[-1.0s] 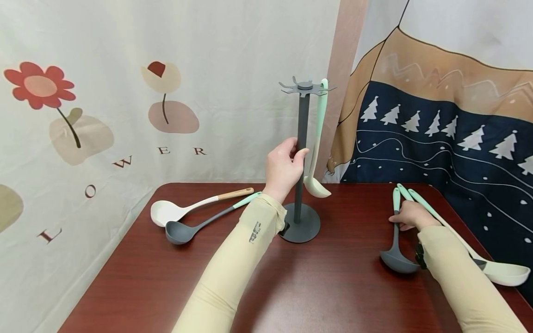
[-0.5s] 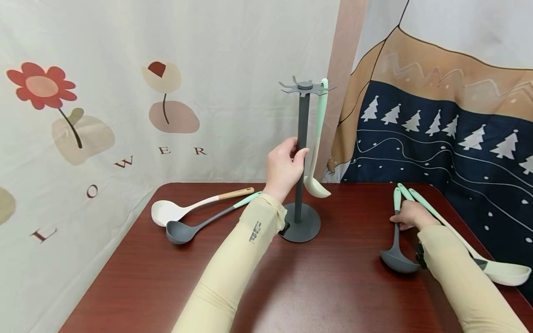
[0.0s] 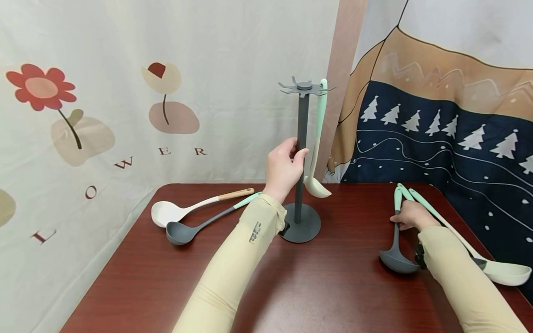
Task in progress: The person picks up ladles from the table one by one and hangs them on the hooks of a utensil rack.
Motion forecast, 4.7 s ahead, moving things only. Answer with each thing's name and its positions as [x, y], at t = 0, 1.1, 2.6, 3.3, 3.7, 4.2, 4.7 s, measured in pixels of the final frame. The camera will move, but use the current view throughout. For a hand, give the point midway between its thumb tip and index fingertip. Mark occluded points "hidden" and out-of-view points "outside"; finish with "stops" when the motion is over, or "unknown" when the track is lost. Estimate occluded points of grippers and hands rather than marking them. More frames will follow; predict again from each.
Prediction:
gray ladle with mint handle: [396, 233] [386, 225] [367, 200] [359, 182] [354, 171] [348, 160] [341, 154]
right hand: [391, 221] [379, 208] [361, 184] [354, 171] [349, 163] [342, 154] [334, 149]

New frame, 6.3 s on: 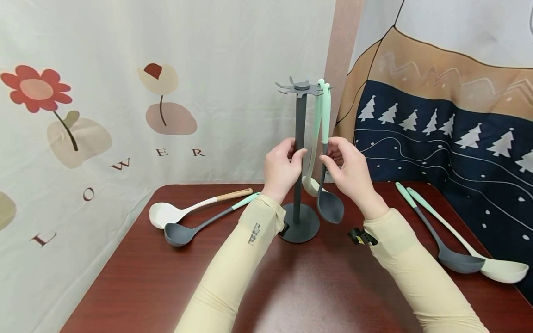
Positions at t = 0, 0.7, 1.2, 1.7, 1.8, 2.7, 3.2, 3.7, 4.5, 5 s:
right hand: [317, 151] [317, 153] [324, 164] [333, 175] [334, 177] [352, 191] [366, 192] [374, 192] [384, 194] [393, 193]

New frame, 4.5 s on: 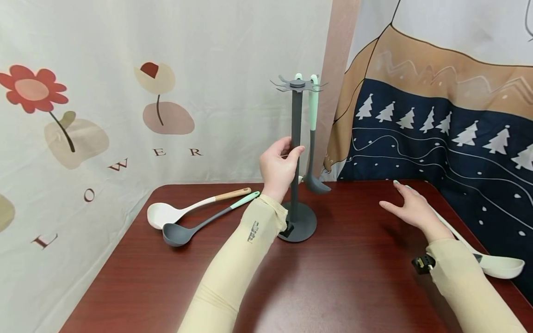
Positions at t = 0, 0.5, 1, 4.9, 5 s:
gray ladle with mint handle: [427, 224] [427, 224] [427, 224] hidden [407, 209]
right hand: [382, 192] [391, 191] [399, 190] unknown

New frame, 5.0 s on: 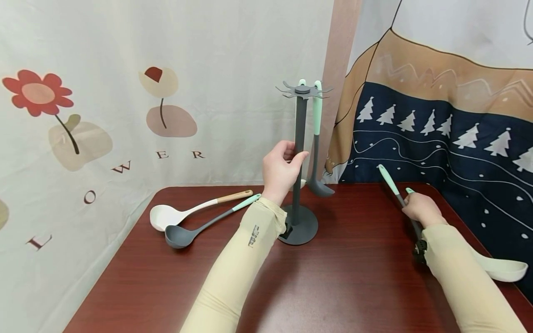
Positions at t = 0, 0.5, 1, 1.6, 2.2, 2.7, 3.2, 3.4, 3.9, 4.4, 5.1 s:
gray ladle with mint handle: [408, 211] [402, 203] [397, 196] [391, 187] [382, 177] [373, 168] [362, 160] [359, 157] [348, 153] [341, 152] [332, 155]
right hand: [402, 210] [394, 200] [391, 193] [384, 184] [376, 175] [367, 168] [355, 162] [352, 160] [341, 157] [334, 157] [325, 160]

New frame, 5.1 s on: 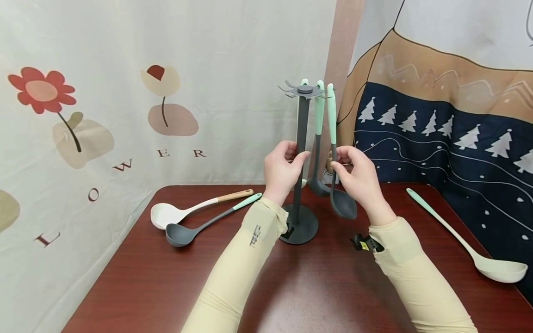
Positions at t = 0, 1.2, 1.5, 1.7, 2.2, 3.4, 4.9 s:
right hand: [327, 159] [320, 163] [323, 168] [328, 172] [341, 180] [374, 198] [416, 207]

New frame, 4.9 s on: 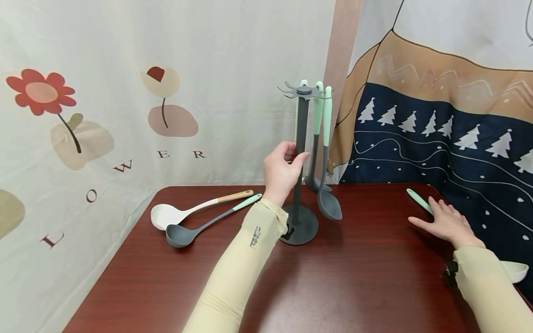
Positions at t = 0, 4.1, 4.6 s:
cream ladle with mint handle: [456, 234] hidden [434, 216]

